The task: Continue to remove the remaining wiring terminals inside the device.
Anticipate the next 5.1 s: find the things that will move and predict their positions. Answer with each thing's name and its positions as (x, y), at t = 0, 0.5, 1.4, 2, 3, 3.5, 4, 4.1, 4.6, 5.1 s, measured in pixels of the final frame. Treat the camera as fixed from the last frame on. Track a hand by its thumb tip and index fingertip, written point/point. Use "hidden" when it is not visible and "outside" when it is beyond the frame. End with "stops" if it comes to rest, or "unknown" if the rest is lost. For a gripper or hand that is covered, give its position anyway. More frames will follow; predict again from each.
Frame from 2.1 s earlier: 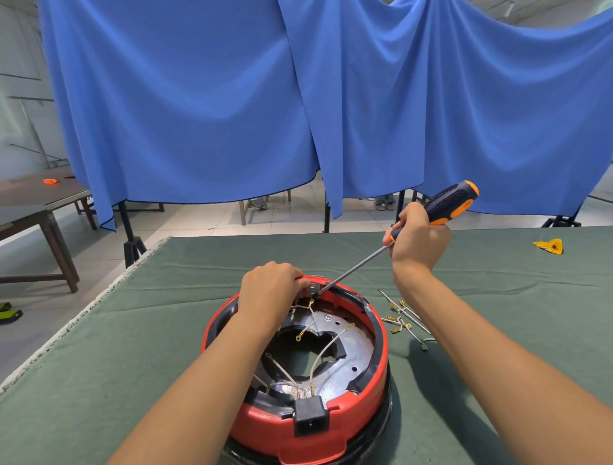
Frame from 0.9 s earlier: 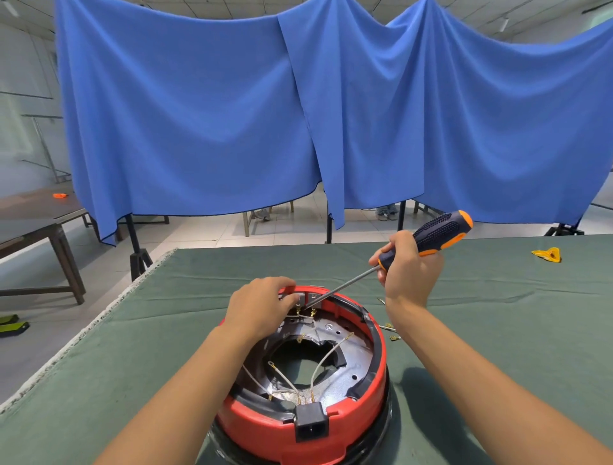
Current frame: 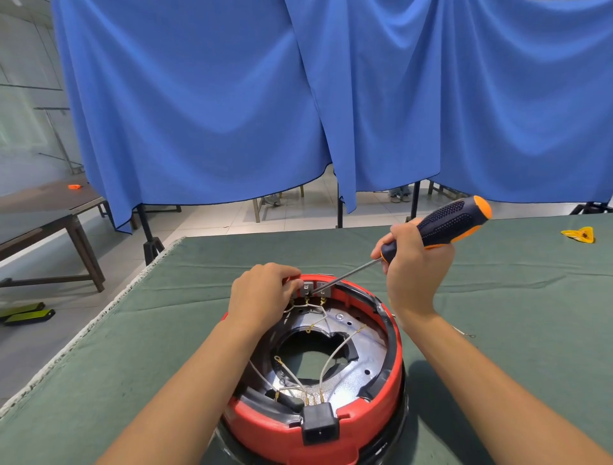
black and orange screwdriver: (392, 250) (380, 219) (359, 228) (379, 230) (376, 216) (379, 219) (373, 216) (375, 215) (374, 222) (381, 231)
right hand: (391, 227)/(391, 241) (380, 195)/(384, 210) (352, 207)/(357, 223) (377, 205)/(380, 221) (379, 192)/(384, 206) (380, 194)/(384, 208) (372, 191)/(377, 200) (370, 192)/(375, 203) (374, 197)/(383, 210) (382, 205)/(385, 222)

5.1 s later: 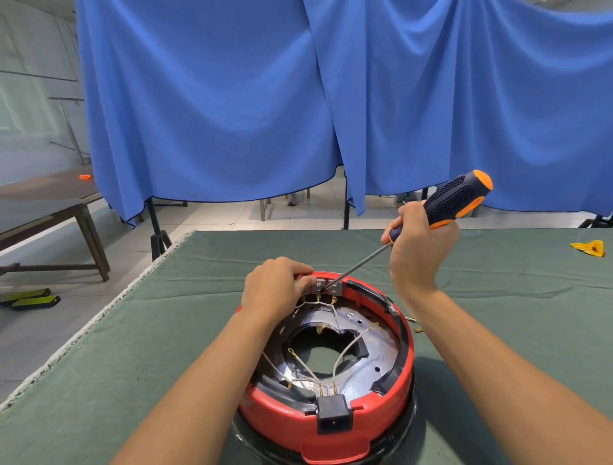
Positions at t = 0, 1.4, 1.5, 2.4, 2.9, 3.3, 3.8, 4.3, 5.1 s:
black and orange screwdriver: (398, 232) (397, 218) (397, 220) (388, 227) (402, 223) (392, 219) (385, 225) (409, 233) (408, 248)
left hand: (314, 271)/(314, 269) (315, 270)/(315, 266) (314, 269)/(315, 268) (314, 270)/(315, 266) (314, 270)/(315, 266) (313, 271)/(315, 268) (314, 271)/(316, 267) (297, 271)/(302, 269) (309, 268)/(310, 265)
right hand: (400, 206)/(402, 223) (399, 197)/(402, 209) (399, 199)/(402, 210) (387, 202)/(393, 214) (404, 201)/(405, 214) (394, 197)/(399, 210) (384, 196)/(392, 209) (412, 209)/(407, 228) (412, 227)/(401, 243)

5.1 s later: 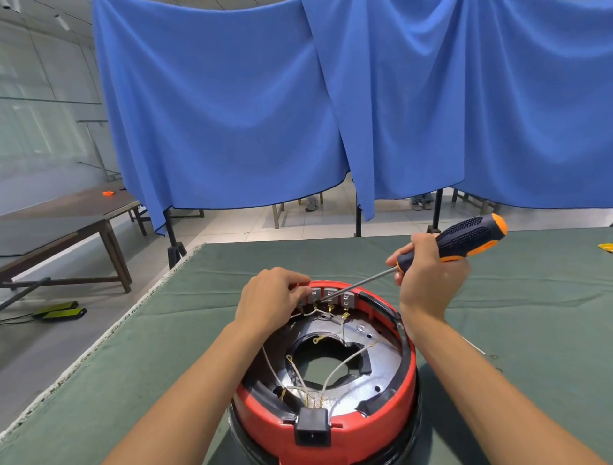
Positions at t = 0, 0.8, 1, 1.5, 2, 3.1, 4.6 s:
black and orange screwdriver: (407, 260) (381, 230) (379, 228) (380, 225) (371, 237) (379, 241) (388, 254)
right hand: (411, 238)/(400, 255) (381, 209)/(388, 224) (380, 201)/(387, 215) (383, 199)/(391, 215) (363, 217)/(367, 236) (376, 218)/(377, 237) (389, 232)/(384, 247)

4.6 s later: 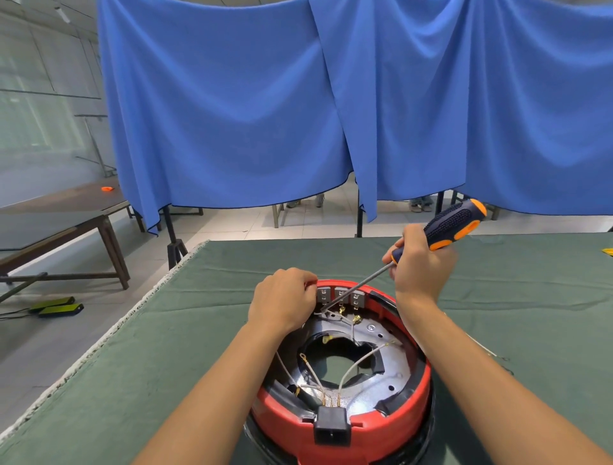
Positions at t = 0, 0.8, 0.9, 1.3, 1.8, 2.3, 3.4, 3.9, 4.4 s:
black and orange screwdriver: (401, 253) (388, 276) (387, 275) (387, 276) (412, 264) (415, 262) (374, 215) (394, 219) (407, 241)
red and black round cooker base: (340, 375) (328, 369) (328, 371) (328, 373) (332, 374) (333, 375) (337, 377) stops
right hand: (403, 231)/(398, 246) (381, 255)/(375, 272) (380, 256)/(372, 272) (380, 261)/(376, 281) (408, 248)/(404, 264) (416, 242)/(406, 253) (365, 194)/(375, 206) (389, 198)/(397, 213) (404, 217)/(402, 232)

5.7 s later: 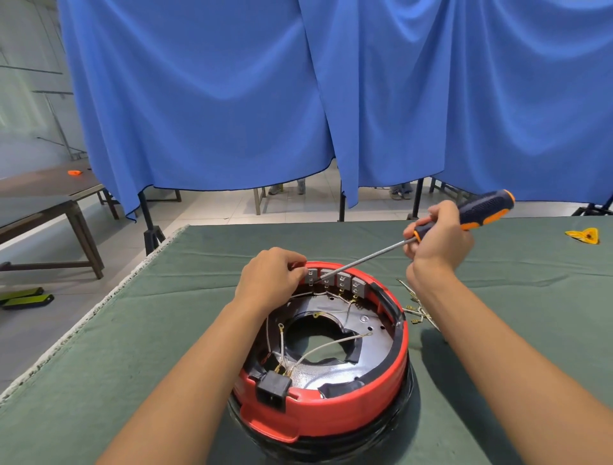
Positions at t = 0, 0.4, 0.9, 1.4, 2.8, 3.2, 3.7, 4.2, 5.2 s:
black and orange screwdriver: (421, 231) (409, 260) (392, 233) (380, 226) (336, 271) (336, 237) (352, 272) (366, 293) (360, 299)
red and black round cooker base: (321, 357) (317, 355) (325, 356) (318, 367) (337, 344) (338, 336) (334, 330) (329, 324) (319, 312)
left hand: (304, 265)/(308, 259) (285, 258)/(288, 257) (235, 315)/(237, 309) (308, 281)/(317, 258) (291, 263)/(283, 274) (282, 257)/(269, 288) (267, 270)/(275, 272) (256, 273)/(271, 266) (242, 282)/(247, 264)
right hand: (426, 211)/(426, 224) (414, 234)/(407, 251) (381, 204)/(384, 219) (353, 236)/(359, 226) (342, 294)/(333, 247) (339, 255)/(325, 219) (353, 278)/(351, 271) (373, 290)/(372, 296) (355, 297)/(362, 299)

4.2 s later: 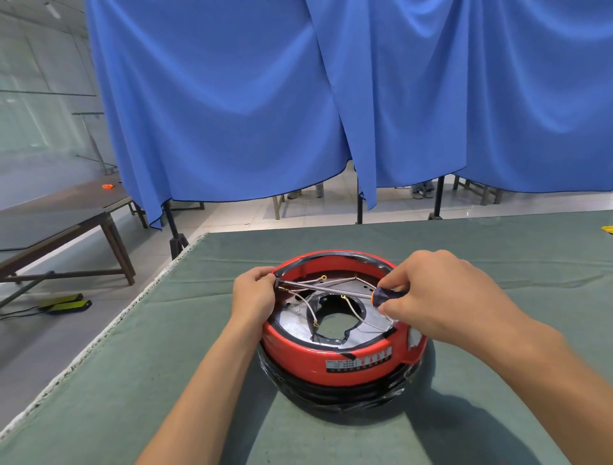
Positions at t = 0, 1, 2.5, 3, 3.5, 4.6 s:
black and orange screwdriver: (374, 297) (368, 304) (369, 304) (364, 305) (358, 308) (363, 298)
red and black round cooker base: (341, 329) (331, 317) (329, 310) (328, 310) (325, 310) (330, 309)
left hand: (268, 279)/(282, 271) (254, 288)/(259, 270) (261, 279)/(270, 272) (260, 279)/(271, 273) (260, 279)/(271, 274) (264, 277)/(277, 272)
right hand: (381, 294)/(380, 301) (362, 301)/(371, 303) (359, 298)/(377, 304) (357, 297)/(372, 306) (354, 295)/(368, 300) (353, 288)/(371, 287)

